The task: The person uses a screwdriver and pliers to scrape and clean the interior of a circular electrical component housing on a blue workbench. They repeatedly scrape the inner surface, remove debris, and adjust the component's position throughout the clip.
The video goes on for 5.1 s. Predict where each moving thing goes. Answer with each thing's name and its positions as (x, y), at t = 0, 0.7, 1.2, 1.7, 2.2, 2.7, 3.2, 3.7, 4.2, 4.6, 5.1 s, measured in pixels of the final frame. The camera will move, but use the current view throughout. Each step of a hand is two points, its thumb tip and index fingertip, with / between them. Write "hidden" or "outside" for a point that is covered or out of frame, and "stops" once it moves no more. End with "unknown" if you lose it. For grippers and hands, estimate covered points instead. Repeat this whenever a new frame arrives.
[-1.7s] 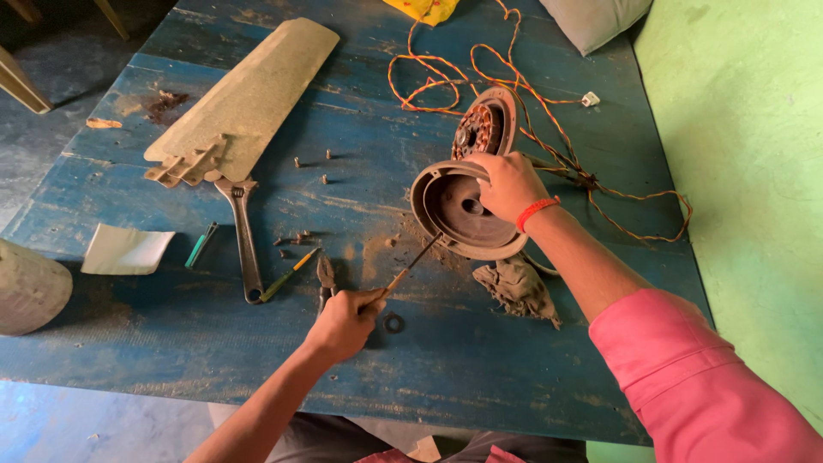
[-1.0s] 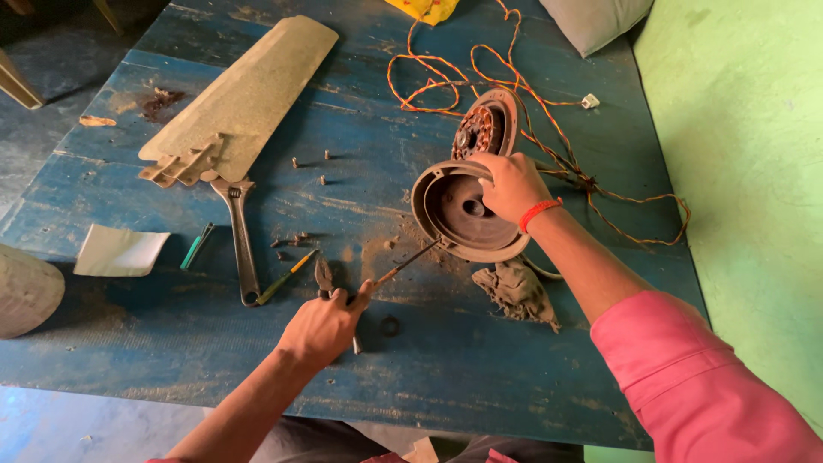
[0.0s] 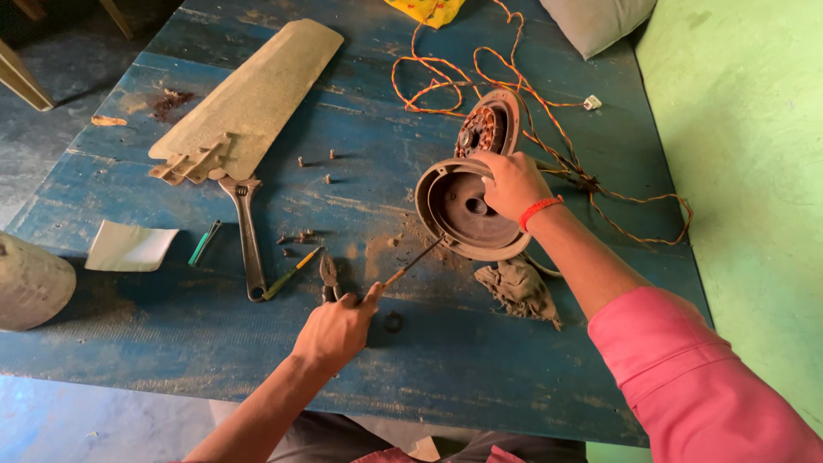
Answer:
round metal fan motor cover: (472, 208) (474, 210) (476, 206) (477, 210) (479, 210) (478, 210) (474, 212) (468, 215) (462, 219) (436, 242) (423, 254)
long black-handled screwdriver: (391, 280) (394, 282) (398, 274) (401, 279) (402, 278) (403, 276) (393, 277) (315, 247) (316, 260) stops
left hand: (362, 311)/(374, 280) (378, 302)/(388, 289) (379, 305)/(392, 269) (380, 308)/(389, 288) (390, 300)/(393, 275) (386, 303)/(391, 292) (374, 304)/(383, 273) (301, 276)/(301, 253) (388, 212)/(390, 226) (403, 181)/(408, 201) (378, 219)/(384, 225)
right hand: (485, 180)/(471, 160) (486, 181)/(471, 160) (490, 177)/(476, 158) (488, 177)/(477, 155) (492, 178)/(480, 157) (489, 180)/(479, 161) (489, 181)/(478, 159) (484, 184)/(468, 167) (470, 192)/(463, 175) (420, 250)/(414, 199) (465, 241)/(459, 255)

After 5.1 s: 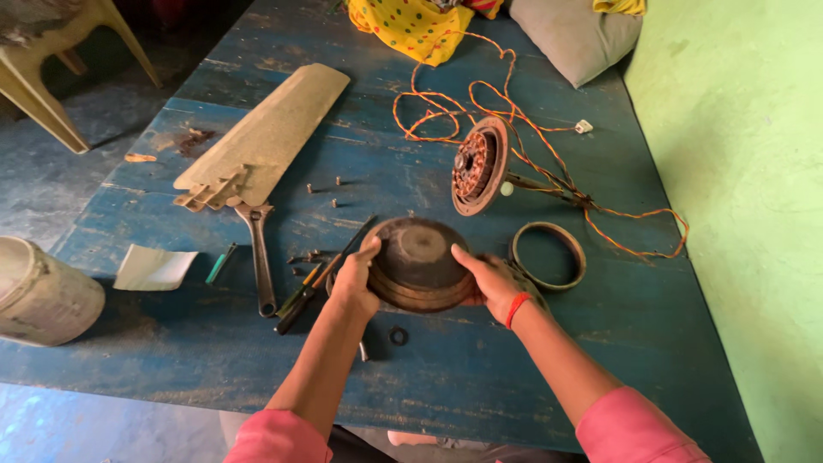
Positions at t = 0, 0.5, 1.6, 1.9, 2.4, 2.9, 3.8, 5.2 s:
round metal fan motor cover: (419, 264) (421, 278) (461, 241) (464, 237) (464, 230) (460, 227) stops
small yellow-green screwdriver: (302, 287) (302, 287) (302, 287) (302, 287) (302, 287) (300, 276) (357, 260) (414, 206)
left hand: (375, 233)/(383, 239) (381, 249)/(390, 244) (451, 188)/(460, 195) (416, 220)/(425, 241) (364, 319)/(350, 314) (298, 304)/(290, 288) (356, 262)/(354, 261) (412, 210)/(418, 215)
right hand: (457, 249)/(453, 264) (454, 263)/(452, 283) (449, 208)/(452, 201) (455, 206)/(462, 197) (454, 190)/(463, 185) (450, 184)/(451, 175) (467, 194)/(456, 168) (466, 199)/(442, 175)

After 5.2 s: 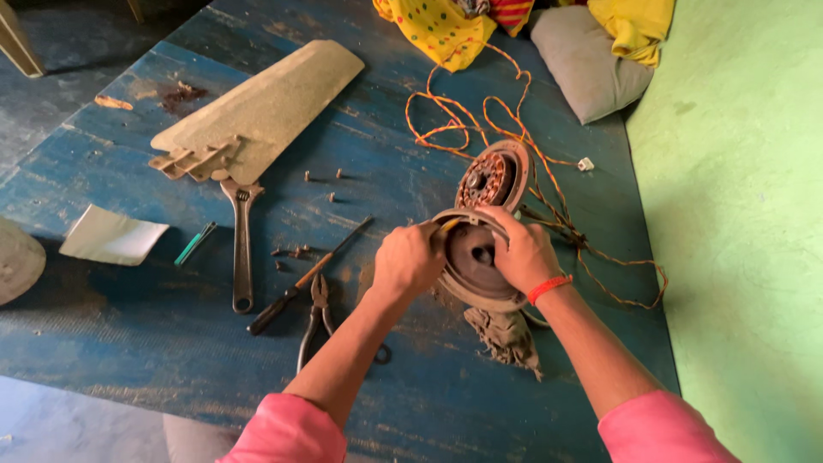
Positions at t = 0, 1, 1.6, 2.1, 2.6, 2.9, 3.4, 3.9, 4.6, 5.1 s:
round metal fan motor cover: (481, 260) (487, 270) (488, 276) (488, 274) (489, 275) (492, 277) (489, 282) (498, 293) stops
small yellow-green screwdriver: (441, 231) (463, 243) (462, 247) (440, 250) (440, 252) (446, 251) (451, 248) (458, 254) (463, 252) (445, 259)
left hand: (438, 236)/(440, 240) (456, 245)/(457, 250) (460, 247)/(455, 248) (443, 246)/(439, 250) (436, 251)/(433, 256) (444, 244)/(438, 249) (449, 246)/(441, 249) (455, 252)/(445, 258) (457, 255)/(447, 261) (439, 264)/(435, 268)
right hand: (497, 236)/(478, 205) (494, 246)/(492, 217) (491, 245)/(485, 228) (494, 246)/(490, 226) (498, 246)/(493, 225) (502, 246)/(497, 227) (511, 254)/(526, 247) (520, 264)/(523, 242) stops

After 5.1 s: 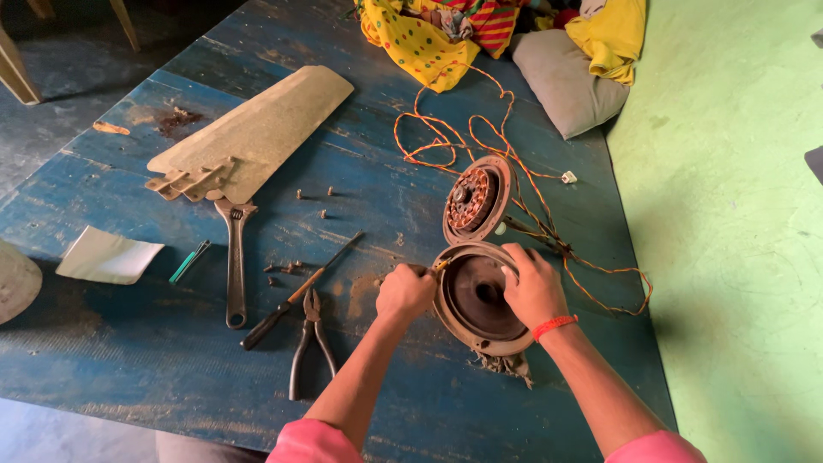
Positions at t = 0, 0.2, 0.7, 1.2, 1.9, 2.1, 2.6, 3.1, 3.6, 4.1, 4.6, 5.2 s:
small yellow-green screwdriver: (436, 268) (436, 272) (437, 268) (434, 269) (426, 280) (428, 306) (445, 290) (449, 314) (439, 311) (428, 308) (308, 278) (283, 297)
left hand: (430, 272)/(426, 277) (433, 272)/(415, 281) (434, 275)/(423, 289) (428, 278)/(418, 288) (415, 292)/(411, 289) (414, 309)/(407, 319) (437, 297)/(426, 302) (430, 314)/(422, 326) (440, 313)/(428, 323) (423, 310)/(415, 313) (299, 290)/(294, 275) (468, 356)/(446, 311)
right hand: (506, 269)/(504, 248) (503, 271)/(502, 247) (505, 270)/(503, 245) (503, 270)/(498, 245) (508, 268)/(507, 246) (508, 269)/(508, 245) (508, 269)/(509, 248) (507, 272)/(503, 249) (505, 271)/(502, 249) (502, 271)/(503, 248) (493, 272)/(497, 252) (456, 258)/(478, 244)

